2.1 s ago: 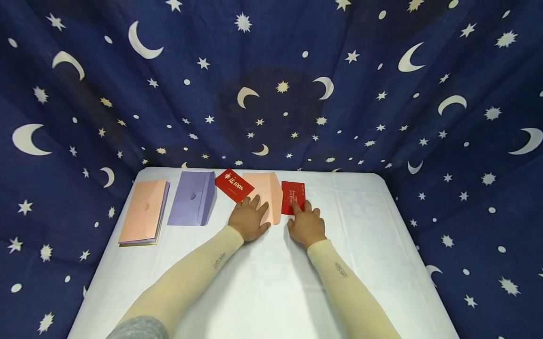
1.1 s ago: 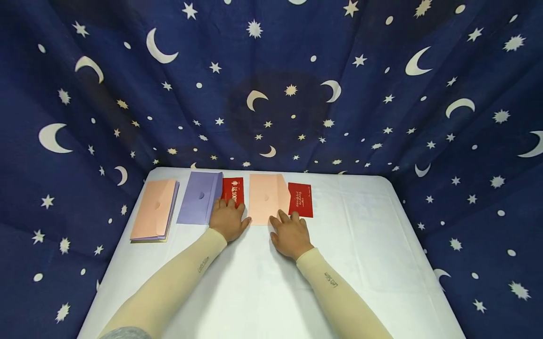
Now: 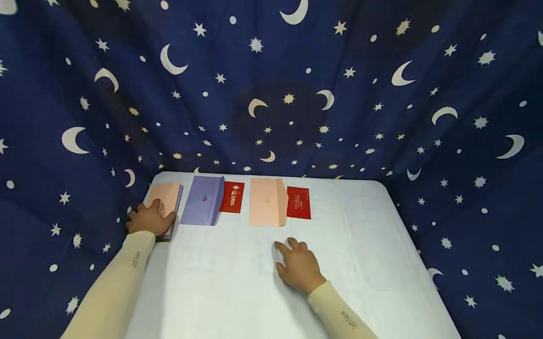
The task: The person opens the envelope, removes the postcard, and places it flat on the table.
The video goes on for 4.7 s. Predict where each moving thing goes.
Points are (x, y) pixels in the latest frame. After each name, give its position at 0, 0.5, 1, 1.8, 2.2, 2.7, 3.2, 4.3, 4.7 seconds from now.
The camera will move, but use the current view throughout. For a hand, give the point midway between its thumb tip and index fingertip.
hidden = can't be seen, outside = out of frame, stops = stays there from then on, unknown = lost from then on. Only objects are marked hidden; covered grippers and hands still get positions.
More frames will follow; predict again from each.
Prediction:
peach envelope: (160, 207) (163, 208) (157, 207) (232, 254) (244, 269) (252, 278) stops
left hand: (174, 207) (174, 214) (170, 210) (241, 256) (259, 275) (271, 279) (264, 286) stops
right hand: (285, 254) (286, 261) (286, 261) (286, 262) (286, 261) (286, 261) (273, 264) (264, 279) (264, 279)

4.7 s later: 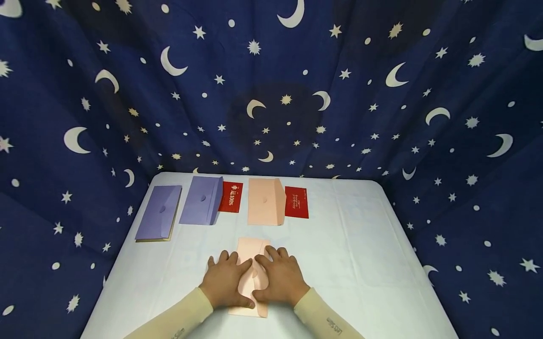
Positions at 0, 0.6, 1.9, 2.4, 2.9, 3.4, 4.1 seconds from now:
left hand: (261, 284) (263, 284) (277, 281) (280, 282) (277, 280) stops
right hand: (262, 276) (269, 274) (284, 277) (284, 277) (283, 277) (279, 276) (278, 272)

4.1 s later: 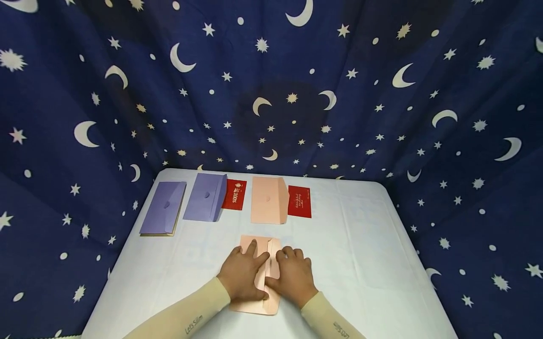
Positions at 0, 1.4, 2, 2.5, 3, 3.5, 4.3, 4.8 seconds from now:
peach envelope: (256, 275) (257, 274) (257, 275) (257, 274) (257, 274) (259, 274) (305, 275) (332, 233)
white postcard with red characters: (271, 262) (274, 263) (284, 262) (302, 264) (303, 264) (303, 265) (345, 248) (367, 219)
left hand: (277, 276) (277, 277) (277, 277) (277, 278) (276, 278) (270, 291) (313, 296) (341, 251)
right hand: (279, 270) (289, 266) (302, 260) (320, 262) (311, 270) (305, 278) (347, 252) (369, 223)

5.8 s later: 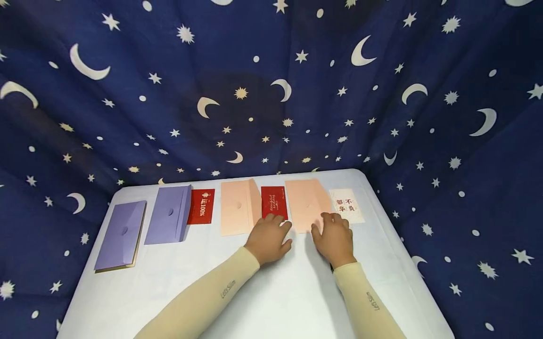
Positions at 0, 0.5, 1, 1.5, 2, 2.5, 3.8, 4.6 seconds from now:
purple envelope: (122, 234) (122, 234) (122, 234) (123, 231) (121, 231) (136, 257) (210, 293) (209, 296)
left hand: (300, 232) (214, 264) (165, 258) (132, 239) (128, 238) (146, 258) (222, 291) (222, 301)
right hand: (329, 219) (295, 256) (289, 270) (292, 273) (292, 272) (292, 271) (256, 287) (222, 298)

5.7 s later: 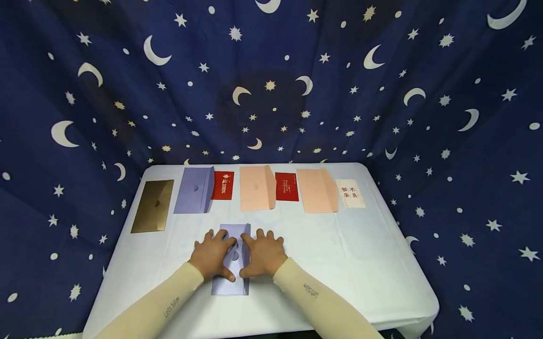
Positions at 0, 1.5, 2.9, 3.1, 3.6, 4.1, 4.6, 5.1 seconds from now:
purple envelope: (232, 259) (234, 260) (232, 260) (233, 260) (233, 259) (219, 256) (187, 259) (179, 261)
red postcard with large Chinese characters: hidden hidden (248, 260) (249, 260) (252, 255) (248, 251) (235, 252) (228, 253)
left hand: (244, 261) (257, 259) (256, 257) (256, 257) (256, 257) (240, 255) (209, 256) (201, 257)
right hand: (250, 256) (266, 260) (264, 253) (266, 254) (269, 253) (268, 246) (253, 243) (245, 247)

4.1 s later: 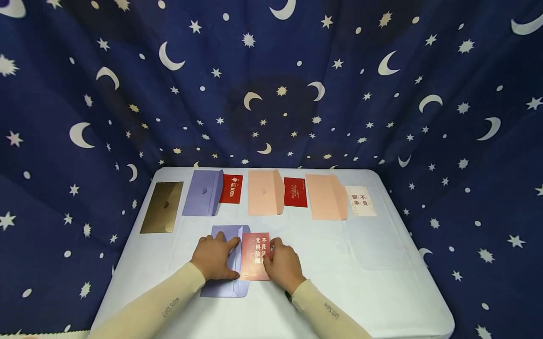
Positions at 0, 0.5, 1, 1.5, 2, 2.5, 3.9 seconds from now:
purple envelope: (226, 260) (194, 261) (186, 262) stops
red postcard with large Chinese characters: (255, 256) (242, 257) (234, 257) stops
metallic gold envelope: (162, 207) (162, 207) (162, 207) (162, 207) (162, 207) (164, 205) (185, 200)
left hand: (247, 260) (216, 260) (208, 260) (209, 256) (194, 223) (179, 209) (195, 197)
right hand: (276, 251) (260, 248) (252, 252) (253, 252) (268, 259) (276, 266) (274, 257)

